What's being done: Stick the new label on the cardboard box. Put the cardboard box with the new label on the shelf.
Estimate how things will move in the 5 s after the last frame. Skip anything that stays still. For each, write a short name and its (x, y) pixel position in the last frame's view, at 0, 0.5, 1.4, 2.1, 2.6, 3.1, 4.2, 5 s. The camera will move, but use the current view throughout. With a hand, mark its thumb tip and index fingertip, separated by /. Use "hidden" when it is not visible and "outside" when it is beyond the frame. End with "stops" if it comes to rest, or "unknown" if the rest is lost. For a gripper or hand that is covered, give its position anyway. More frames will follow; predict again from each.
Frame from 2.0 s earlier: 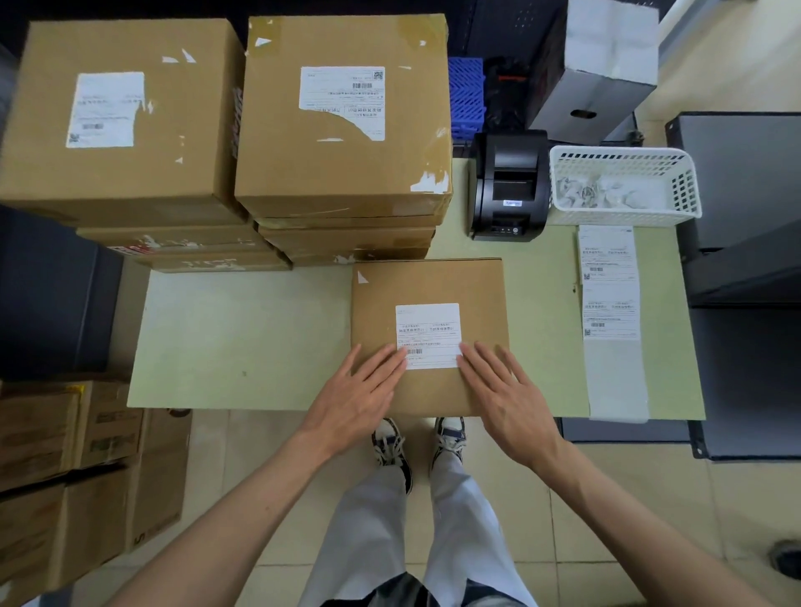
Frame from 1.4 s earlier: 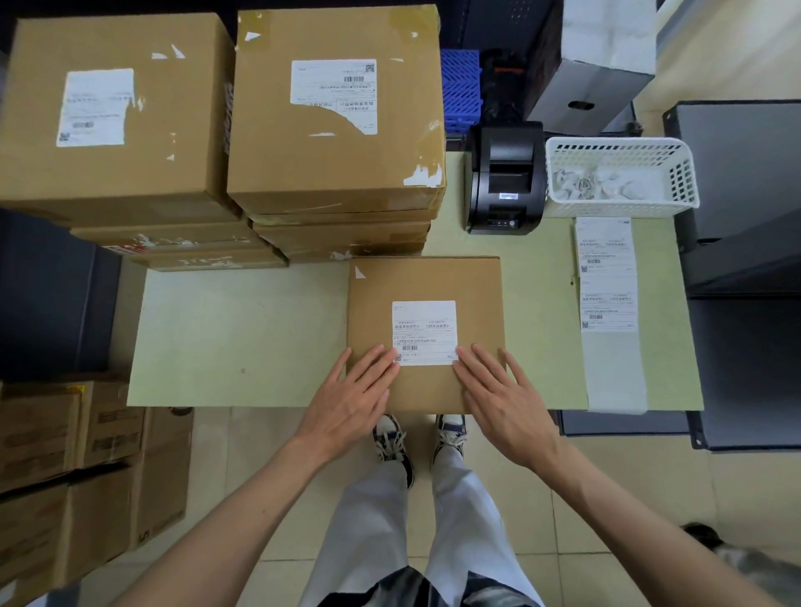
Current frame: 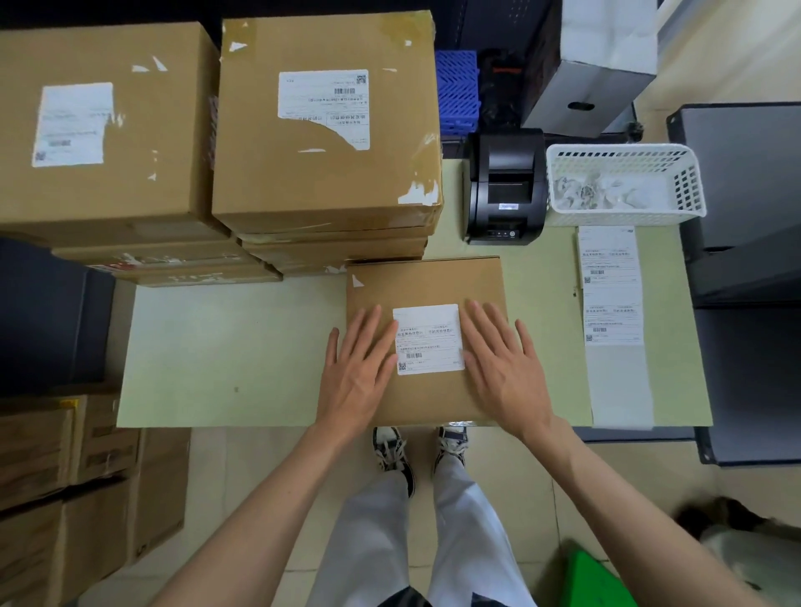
brown cardboard box with a square white label: (428, 339) (430, 340) (38, 523) hidden hidden hidden outside outside
left hand: (390, 353)/(389, 320) (373, 346)/(331, 324) outside/(6, 537) unknown
right hand: (470, 350)/(468, 314) (486, 335)/(517, 313) (178, 394)/(166, 358) unknown

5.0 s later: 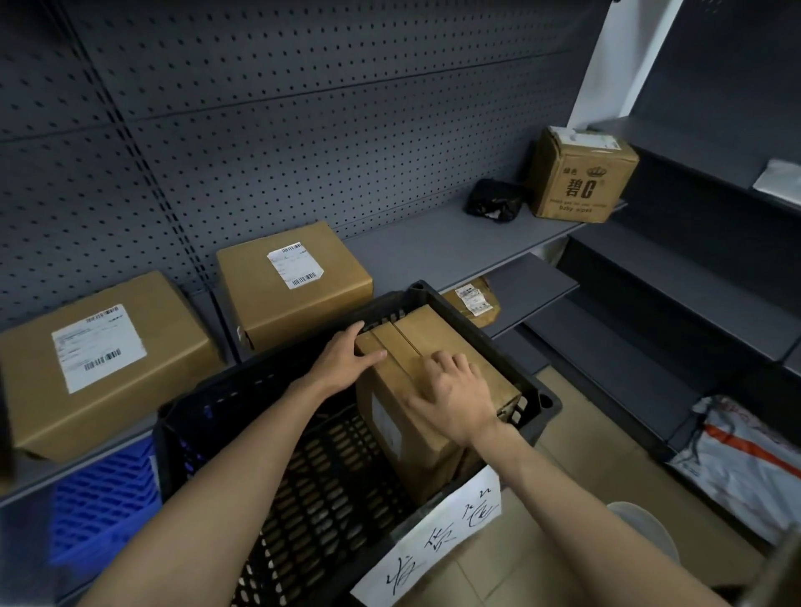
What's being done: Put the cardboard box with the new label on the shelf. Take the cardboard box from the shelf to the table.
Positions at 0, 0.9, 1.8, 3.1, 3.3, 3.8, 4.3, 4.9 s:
brown cardboard box with a square white label: (404, 407) (421, 373) hidden hidden hidden hidden hidden hidden
left hand: (386, 352)/(361, 320) outside outside outside outside outside outside outside
right hand: (403, 391)/(418, 359) outside outside outside outside outside outside outside

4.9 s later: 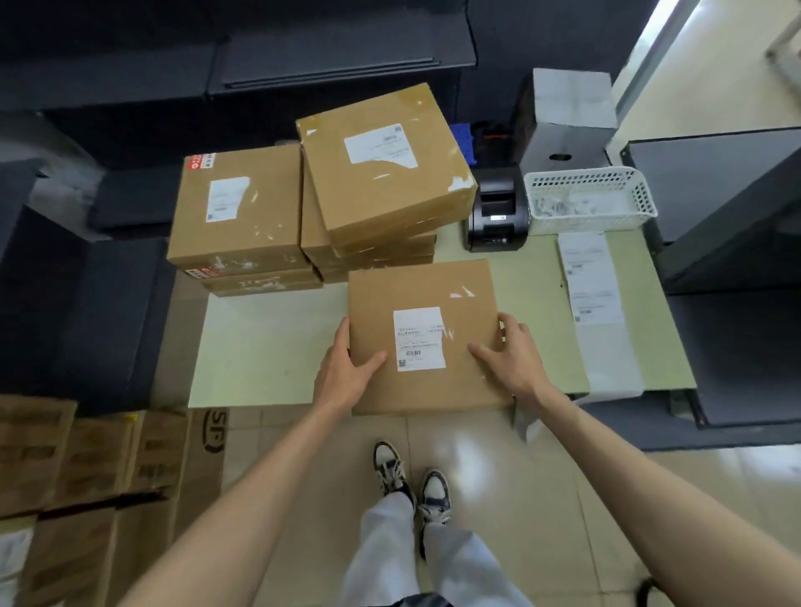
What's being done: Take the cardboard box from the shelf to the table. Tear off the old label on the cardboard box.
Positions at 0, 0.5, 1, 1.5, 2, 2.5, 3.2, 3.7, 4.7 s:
brown cardboard box with white paper scraps: (425, 338) (424, 323) stops
torn white shipping label: (419, 339) (420, 325) (421, 324) stops
left hand: (387, 351)/(346, 316) (392, 336)/(358, 306) stops
right hand: (470, 346)/(495, 321) (462, 328)/(485, 309) (465, 325)/(489, 304) (410, 353)/(421, 348) (414, 361)/(422, 351) (400, 346)/(421, 341) (405, 350)/(415, 348) (414, 351)/(407, 343) (420, 348)/(412, 334)

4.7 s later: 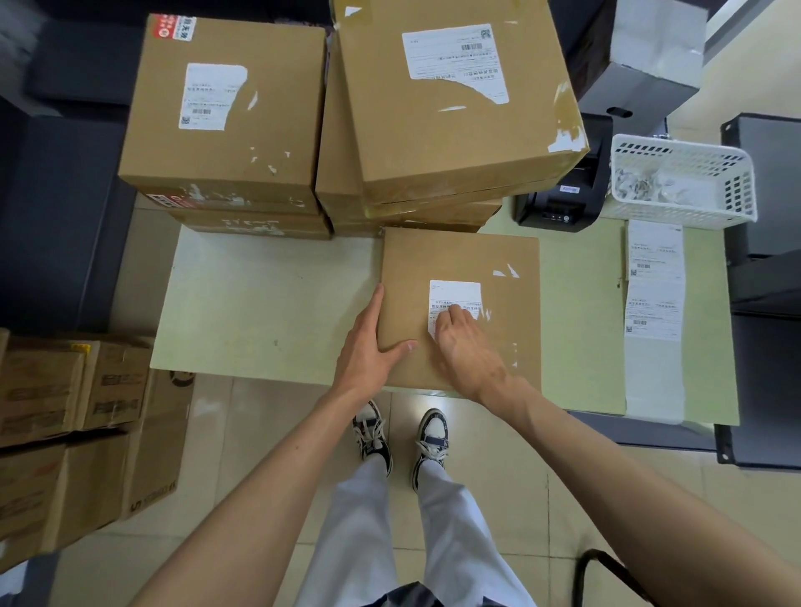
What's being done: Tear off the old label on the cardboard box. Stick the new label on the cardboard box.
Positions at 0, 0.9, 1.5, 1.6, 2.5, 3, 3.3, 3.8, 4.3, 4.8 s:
torn white shipping label: (454, 307) (450, 309) (452, 308) (455, 308) (472, 300) (593, 217) (587, 225) (563, 263) (614, 255) (633, 255)
left hand: (414, 342)/(377, 285) (416, 343)/(381, 282) (416, 344)/(381, 283) (415, 343)/(381, 283) (415, 341)/(380, 285) (414, 341)/(378, 285) (429, 322)/(401, 266) (583, 294)/(589, 220) (627, 243)/(631, 233) (653, 246)/(650, 253)
right hand: (450, 347)/(442, 326) (456, 321)/(462, 328) (469, 315)/(474, 323) (476, 308)/(483, 317) (502, 284)/(506, 292) (597, 239)/(599, 249) (591, 261)/(599, 273) (586, 293)/(594, 303) (652, 273)/(658, 241) (642, 258)/(644, 265)

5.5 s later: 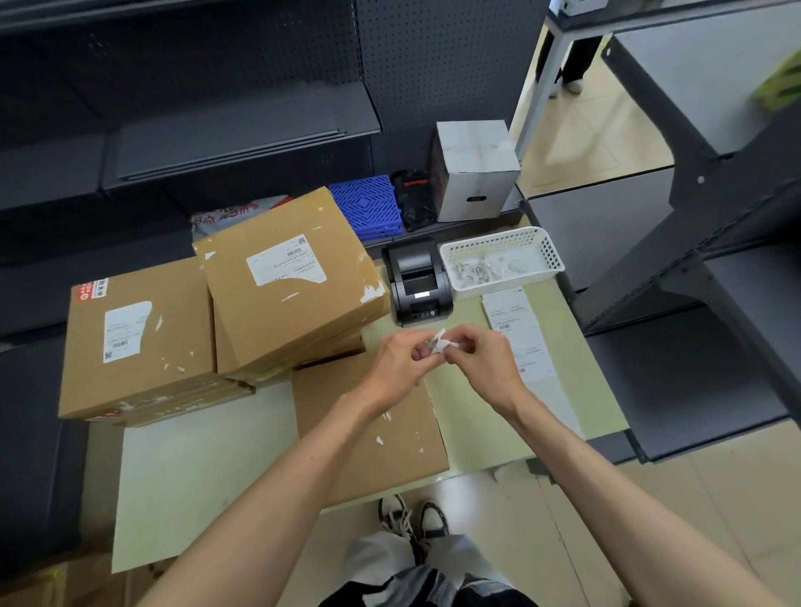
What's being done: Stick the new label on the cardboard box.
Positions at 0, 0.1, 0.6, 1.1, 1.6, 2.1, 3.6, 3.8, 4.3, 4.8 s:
torn white shipping label: (439, 343) (435, 344) (444, 347) (477, 332) (495, 299) (478, 253) hidden hidden hidden hidden
left hand: (444, 354)/(445, 340) (434, 350)/(432, 346) (441, 353)/(444, 355) (468, 344)/(461, 314) (494, 300)/(495, 304) (484, 249)/(474, 252) (549, 385)/(543, 375) (546, 388)/(539, 377) (544, 382)/(539, 372) (550, 380)/(545, 376)
right hand: (448, 353)/(440, 348) (441, 356)/(433, 346) (437, 348)/(453, 352) (464, 333)/(487, 344) (500, 297)/(501, 310) (547, 295)/(545, 305) (557, 372)/(563, 369) (556, 380)/(558, 375) (551, 377)/(552, 368) (554, 383)/(552, 384)

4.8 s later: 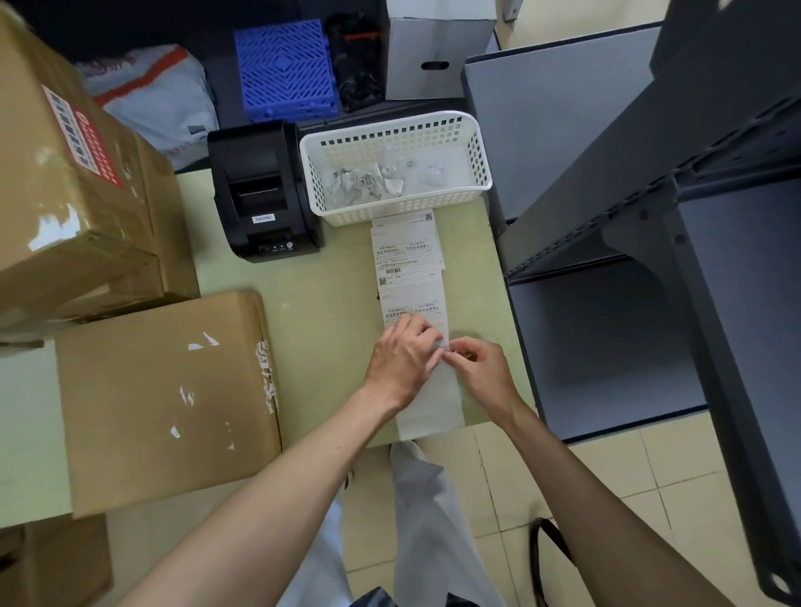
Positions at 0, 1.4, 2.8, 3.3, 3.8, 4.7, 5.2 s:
intact white shipping label: (414, 310) (415, 305) (355, 293) (265, 247) (335, 328) (115, 405) (36, 433)
left hand: (439, 351)/(433, 345) (419, 326)/(417, 331) (321, 285)/(321, 291) (285, 271)/(282, 277) (354, 333)/(349, 336) (136, 383)/(138, 384) (75, 403)/(65, 414)
right hand: (443, 354)/(440, 355) (452, 345)/(448, 350) (456, 342)/(450, 349) (449, 338)/(459, 330) (359, 280)/(376, 298) (217, 347)/(221, 360) (156, 386)/(158, 403)

